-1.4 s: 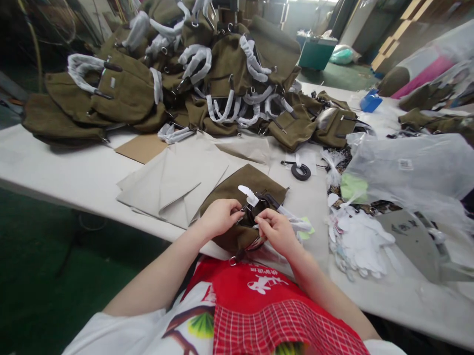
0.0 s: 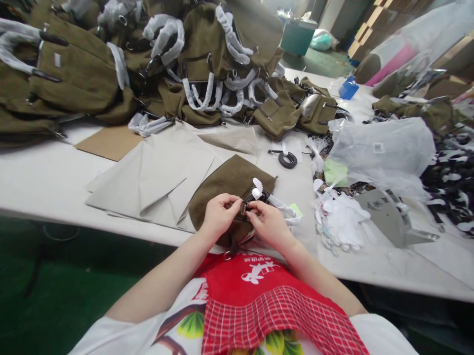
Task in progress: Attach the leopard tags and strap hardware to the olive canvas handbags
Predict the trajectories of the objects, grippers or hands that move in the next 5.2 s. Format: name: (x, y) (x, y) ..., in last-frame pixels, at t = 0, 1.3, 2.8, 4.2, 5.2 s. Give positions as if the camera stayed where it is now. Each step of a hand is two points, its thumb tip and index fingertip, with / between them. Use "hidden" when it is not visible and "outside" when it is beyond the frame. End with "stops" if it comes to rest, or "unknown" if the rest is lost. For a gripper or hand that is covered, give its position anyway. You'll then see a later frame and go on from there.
coiled black strap with metal clasps: (252, 200) (248, 217) (251, 214) hidden hidden
left hand: (241, 201)/(241, 205) (257, 218)/(258, 223) (259, 216)/(257, 225) unknown
right hand: (249, 214)/(246, 208) (263, 221)/(263, 210) (263, 218)/(262, 220) (299, 207)/(294, 213) (384, 153)/(372, 156)

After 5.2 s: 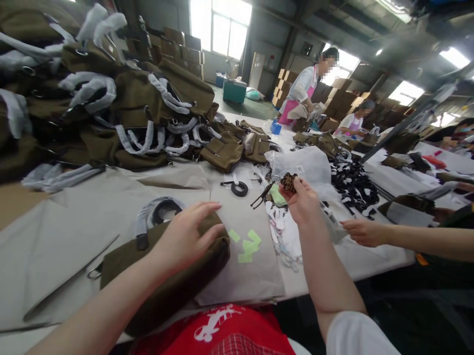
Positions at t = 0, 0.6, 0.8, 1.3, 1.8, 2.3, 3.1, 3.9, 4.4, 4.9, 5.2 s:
olive canvas handbag: (163, 268) (161, 282) (161, 282) (161, 282) (161, 282) (161, 282) (161, 282) (175, 267) (164, 279) (172, 280) (172, 281)
leopard charm with ring and cord: (288, 183) (247, 217) (241, 220) (240, 224) (227, 237) (232, 234) (225, 247) (209, 242) (193, 242) (189, 252) (190, 258)
left hand: (223, 225)/(222, 208) (228, 223)/(233, 222) (221, 220)/(227, 222) (220, 223)/(225, 228) (227, 228)/(229, 234) (235, 226)/(239, 232) (221, 243)/(225, 246) (187, 200)/(184, 206) (179, 211)/(175, 220) (171, 222)/(172, 233) (173, 222)/(176, 232)
right hand: (294, 178)/(290, 180) (253, 209)/(252, 209) (247, 213)/(245, 213) (243, 215)/(241, 213) (232, 242)/(229, 237) (237, 234)/(231, 237) (229, 243)/(228, 250) (202, 225)/(205, 233) (183, 227)/(184, 231) (188, 230)/(187, 237) (191, 233)/(191, 242)

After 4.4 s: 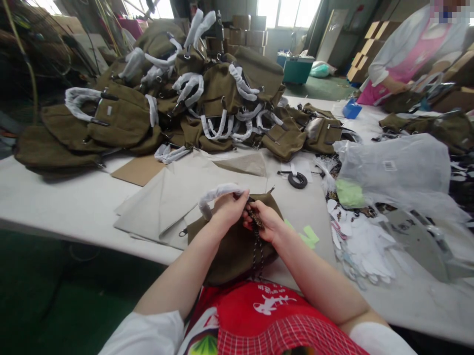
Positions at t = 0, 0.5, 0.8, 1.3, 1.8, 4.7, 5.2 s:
olive canvas handbag: (233, 242) (239, 244) (239, 244) (239, 243) (237, 245) (460, 130) (460, 130)
leopard charm with ring and cord: (256, 219) (255, 227) (257, 232) (263, 236) (263, 226) hidden hidden
olive canvas handbag: (284, 140) (284, 140) (284, 140) (284, 140) (284, 140) (282, 136) (292, 127)
left hand: (247, 190)/(243, 197) (242, 198)/(241, 207) (244, 198)/(245, 207) (254, 215)/(251, 227) (247, 211)/(239, 223) unknown
right hand: (248, 204)/(250, 208) (255, 208)/(254, 214) (259, 211)/(258, 219) (260, 211)/(262, 220) (267, 212)/(264, 206) (291, 145)/(292, 145) (314, 140)/(313, 138)

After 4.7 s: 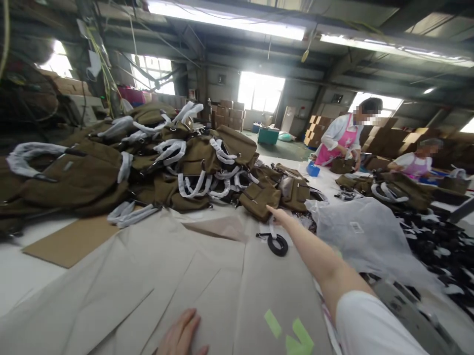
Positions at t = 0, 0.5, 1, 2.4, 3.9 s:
olive canvas handbag: (259, 199) (268, 198) (234, 335) outside outside
right hand: (268, 207)/(270, 206) (289, 210)/(287, 208) (313, 266)/(294, 263) outside outside

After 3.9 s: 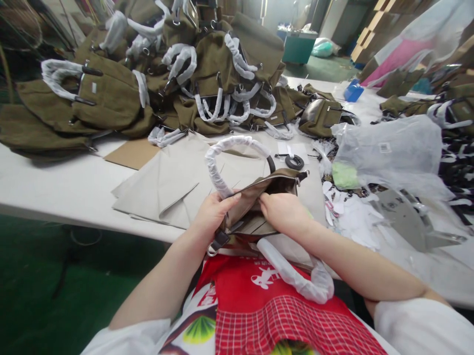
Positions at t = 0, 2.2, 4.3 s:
olive canvas handbag: (259, 212) (251, 204) (254, 200)
right hand: (260, 205)/(262, 207) (248, 203)/(247, 208) (254, 218)/(261, 228)

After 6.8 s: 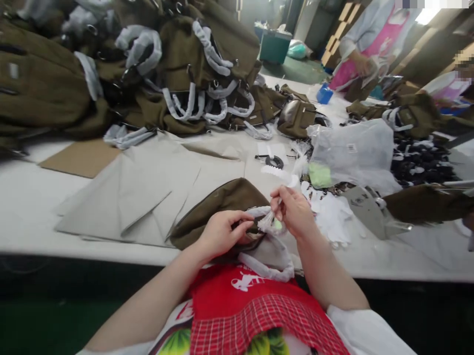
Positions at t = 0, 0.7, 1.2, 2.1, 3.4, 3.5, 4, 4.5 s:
olive canvas handbag: (221, 215) (222, 215) (222, 215) (224, 216) (228, 215) (227, 214) (227, 215) (245, 223)
white paper tag with string: (278, 176) (300, 160) (305, 190) (294, 200) (294, 200) (294, 200) (298, 196) (298, 196)
left hand: (251, 223)/(253, 222) (248, 227)/(247, 233) (247, 226)/(245, 231) (245, 233)/(244, 239) (232, 243)/(237, 246) (233, 244)/(235, 249) (223, 234)/(222, 242) (257, 207)/(255, 206)
right hand: (283, 185)/(275, 195) (306, 177)/(296, 184) (286, 208)/(282, 198) (255, 235)/(251, 249) (234, 246)/(233, 262) (234, 246)/(233, 263) (242, 249)/(232, 235) (257, 247)/(244, 255)

